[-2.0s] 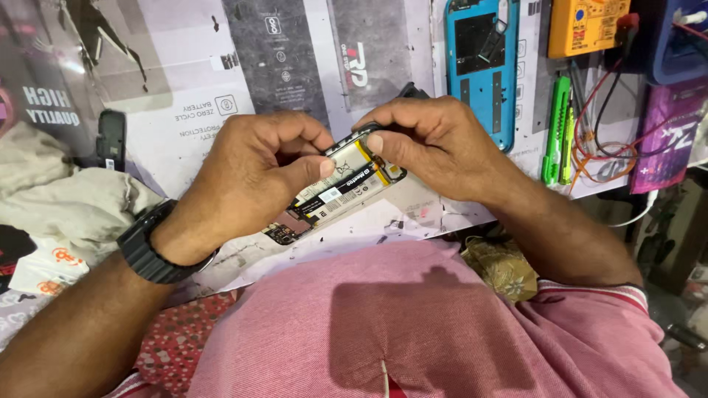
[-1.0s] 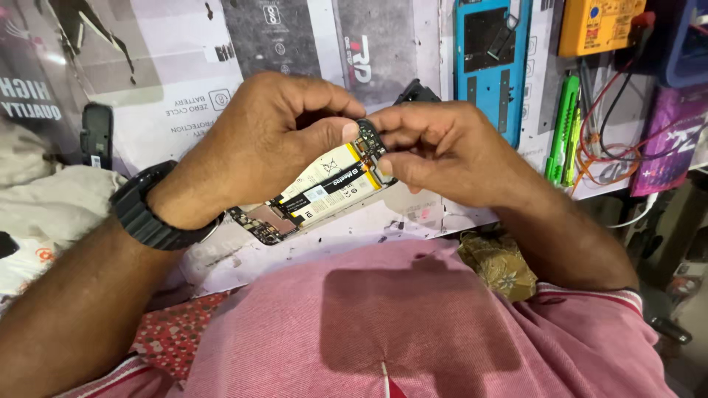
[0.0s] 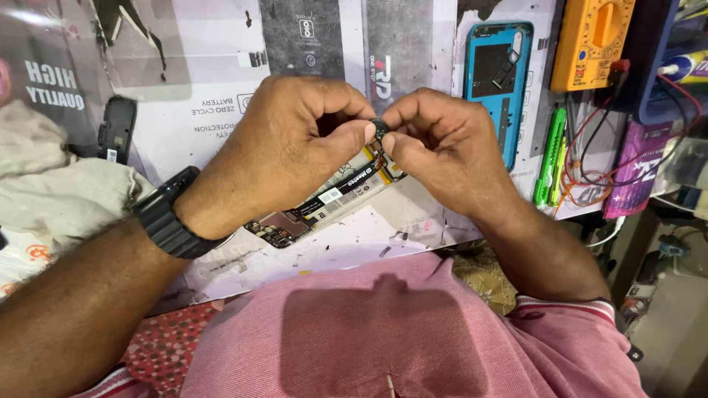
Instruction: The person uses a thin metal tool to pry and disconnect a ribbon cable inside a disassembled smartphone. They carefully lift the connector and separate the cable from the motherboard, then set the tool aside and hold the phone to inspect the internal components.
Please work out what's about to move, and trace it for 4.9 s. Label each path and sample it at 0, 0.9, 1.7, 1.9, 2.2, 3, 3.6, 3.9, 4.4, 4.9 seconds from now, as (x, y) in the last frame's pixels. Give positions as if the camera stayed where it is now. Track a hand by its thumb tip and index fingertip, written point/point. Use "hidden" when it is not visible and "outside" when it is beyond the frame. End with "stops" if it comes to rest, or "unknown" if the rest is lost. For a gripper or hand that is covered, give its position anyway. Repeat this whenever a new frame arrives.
opened smartphone with exposed battery: (327, 190) (336, 187) (338, 185) (337, 185) (333, 184) (348, 172) (327, 94) (333, 123) (296, 134) (306, 128)
left hand: (368, 131)/(371, 129) (369, 122)/(371, 126) (372, 125)/(370, 128) (372, 124)/(371, 128) (367, 122)/(367, 124) (351, 71)/(357, 96) (287, 145)/(333, 95) (325, 131)/(355, 82) (315, 162)/(333, 105) (322, 154)/(331, 122)
right hand: (388, 140)/(384, 131) (387, 131)/(386, 124) (383, 130)/(387, 127) (382, 130)/(386, 127) (383, 131)/(381, 123) (419, 138)/(406, 116) (421, 145)/(414, 125) (398, 180)/(399, 154) outside (478, 212)/(491, 186)

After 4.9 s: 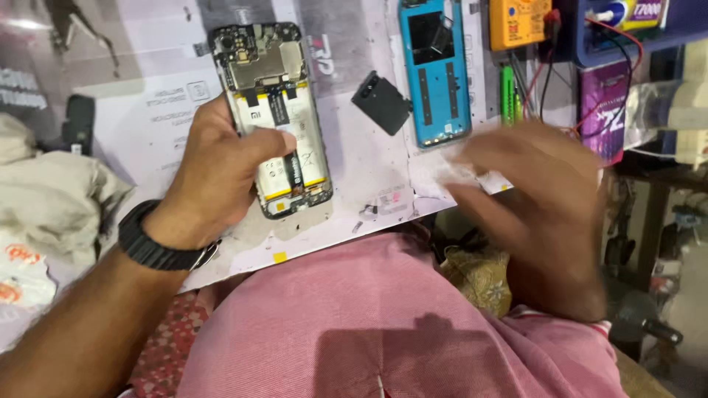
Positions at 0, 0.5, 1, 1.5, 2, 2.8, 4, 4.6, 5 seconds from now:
opened smartphone with exposed battery: (271, 119) (304, 138) (304, 139) (300, 130) (302, 135) (300, 135) (299, 140) (297, 144) (296, 147)
left hand: (289, 143)/(294, 112) (311, 163)/(320, 130) (311, 166)/(316, 138) (302, 149)/(304, 105) (298, 139)/(300, 100) (293, 140)/(294, 100) (286, 127)/(285, 113) (286, 124)/(267, 108) (287, 126)/(265, 108)
right hand: (433, 176)/(440, 149) (352, 139)/(362, 72) (331, 111)/(336, 37) (321, 128)/(322, 42) (326, 121)/(323, 76) (316, 126)/(314, 80) (312, 127)/(309, 89) (308, 131)/(309, 99) (309, 133)/(306, 104)

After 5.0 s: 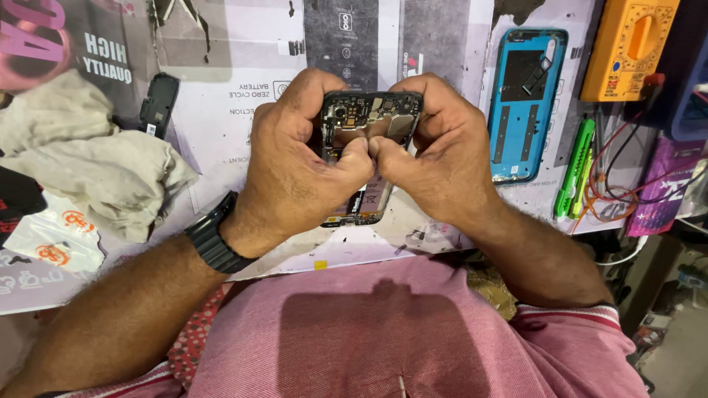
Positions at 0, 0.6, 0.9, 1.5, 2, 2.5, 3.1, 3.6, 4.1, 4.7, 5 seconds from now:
left hand: (362, 137)/(344, 115) (357, 135)/(341, 107) (357, 137)/(341, 106) (341, 144)/(356, 100) (348, 134)/(345, 104) (350, 138)/(352, 104) (345, 138)/(350, 101) (343, 143)/(347, 116) (342, 152)/(360, 117) (353, 132)/(358, 114) (358, 126)/(366, 99)
right hand: (378, 144)/(383, 113) (388, 148)/(374, 99) (385, 148)/(372, 104) (372, 139)/(386, 104) (382, 146)/(373, 109) (380, 143)/(378, 117) (385, 141)/(383, 106) (381, 145)/(386, 92) (387, 156)/(385, 93) (390, 124)/(390, 106) (433, 119)/(442, 77)

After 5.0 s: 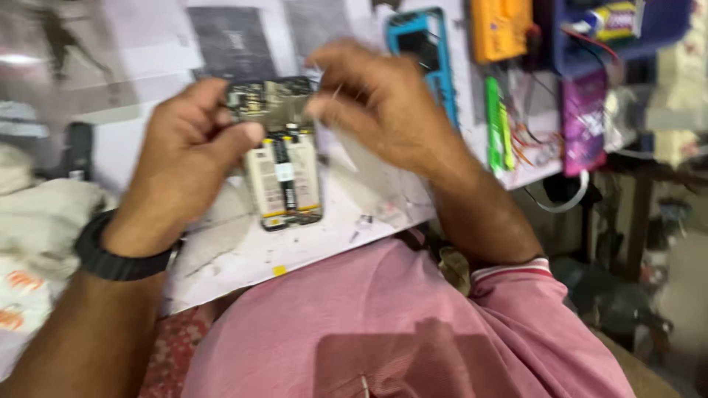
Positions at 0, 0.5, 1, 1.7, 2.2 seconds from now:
opened smartphone with exposed battery: (279, 151) (269, 167) stops
black motherboard cover with camera lenses: hidden (358, 113) (357, 112) (303, 117) (276, 111)
left hand: (261, 130)/(263, 105) (266, 126)/(244, 94) (270, 134)/(239, 103) (234, 113)/(228, 85) (262, 118)/(267, 91)
right hand: (323, 107)/(319, 68) (367, 133)/(370, 100) (363, 135)/(361, 73) (318, 106)/(310, 87) (299, 122)/(278, 62)

